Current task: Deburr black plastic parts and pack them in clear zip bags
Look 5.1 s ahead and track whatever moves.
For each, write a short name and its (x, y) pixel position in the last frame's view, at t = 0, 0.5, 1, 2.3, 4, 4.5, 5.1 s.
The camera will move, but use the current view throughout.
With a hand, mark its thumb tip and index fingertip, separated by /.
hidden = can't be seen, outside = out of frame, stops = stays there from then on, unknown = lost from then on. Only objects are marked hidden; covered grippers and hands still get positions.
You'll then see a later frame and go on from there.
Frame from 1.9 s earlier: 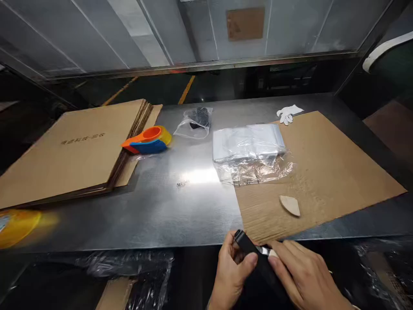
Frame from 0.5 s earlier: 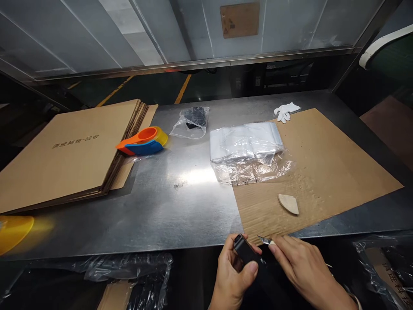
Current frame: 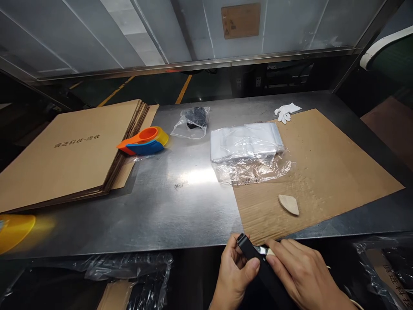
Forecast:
black plastic case: (259, 263) (259, 267) (262, 265) (258, 210) (266, 208) (266, 208) (268, 224)
utility knife: (269, 252) (268, 246) (275, 234) (315, 191) stops
clear zip bag: hidden hidden hidden hidden (279, 158) (267, 171) (244, 185)
left hand: (260, 259)/(254, 241) (262, 267)/(256, 245) (256, 254)/(249, 228) (264, 228)/(266, 221) unknown
right hand: (272, 256)/(265, 247) (270, 250)/(269, 253) (278, 237)/(270, 233) (264, 164)/(263, 153) (304, 147)/(299, 158) (279, 171)/(276, 182) (265, 207)/(263, 202)

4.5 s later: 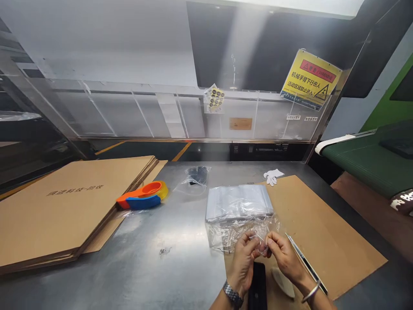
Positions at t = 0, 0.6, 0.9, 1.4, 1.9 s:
black plastic case: (257, 287) (258, 301) (262, 308) outside outside
clear zip bag: (257, 237) (236, 253) (233, 284) (236, 287) (234, 296)
left hand: (258, 237)/(255, 236) (225, 265)/(232, 255) (222, 288)/(226, 281) (229, 306)/(234, 293) outside
right hand: (267, 238)/(266, 250) (256, 282)/(255, 276) outside outside outside

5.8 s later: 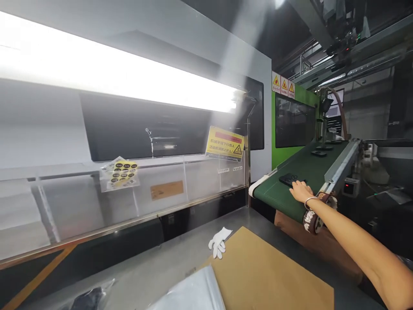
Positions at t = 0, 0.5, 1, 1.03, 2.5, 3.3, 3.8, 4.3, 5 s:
black plastic case: (288, 180) (286, 183) outside outside hidden hidden hidden hidden hidden
right hand: (289, 189)/(291, 185) (283, 189)/(285, 185) outside outside unknown

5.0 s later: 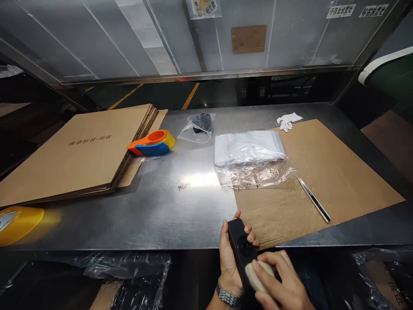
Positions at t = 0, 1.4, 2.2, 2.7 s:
black plastic case: (245, 254) (263, 271) (264, 273) (263, 264)
beige wedge-shaped sanding block: (259, 275) (286, 208) stops
left hand: (229, 220)/(240, 213) (255, 238)/(267, 241) (257, 241)/(268, 248) (252, 237)/(273, 246)
right hand: (263, 287)/(253, 265) (270, 241)/(264, 236) (271, 248)/(270, 244) (270, 238)/(274, 241)

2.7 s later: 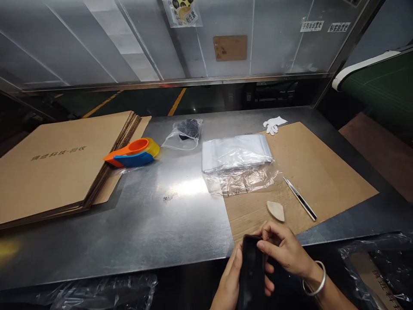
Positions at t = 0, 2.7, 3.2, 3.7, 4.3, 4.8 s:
black plastic case: (252, 272) (192, 262) (187, 271) (194, 261) (205, 255) (206, 256)
utility knife: (300, 199) hidden hidden hidden (252, 270) (254, 273)
left hand: (241, 246)/(263, 251) (161, 275)/(166, 243) (156, 288)/(154, 257) (164, 277)/(165, 247) (185, 243)/(195, 220) (183, 246)/(192, 222)

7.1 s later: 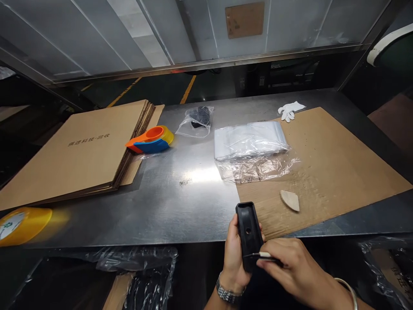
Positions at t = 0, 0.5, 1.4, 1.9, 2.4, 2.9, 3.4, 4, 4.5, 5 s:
black plastic case: (249, 236) (260, 241) (271, 269) (265, 265) (253, 251) (264, 263) (266, 265) (250, 237) (258, 251) (258, 250)
utility knife: (267, 257) (261, 272) (277, 232) (290, 211) (275, 246) (291, 208) (284, 215) (286, 255) (271, 241) (271, 241)
left hand: (240, 214)/(256, 223) (249, 218)/(264, 234) (258, 235)/(283, 266) (254, 229)/(278, 252) (240, 228)/(252, 224) (252, 230)/(276, 244) (258, 233)/(287, 265) (237, 228)/(237, 215) (256, 244)/(246, 221) (257, 244)/(245, 222)
right hand: (262, 261)/(268, 273) (260, 274)/(268, 281) (271, 231)/(269, 240) (274, 211)/(276, 224) (266, 260)/(271, 253) (275, 211)/(286, 224) (271, 219)/(279, 235) (277, 267)/(272, 245) (274, 246)/(263, 238) (273, 246)/(264, 234)

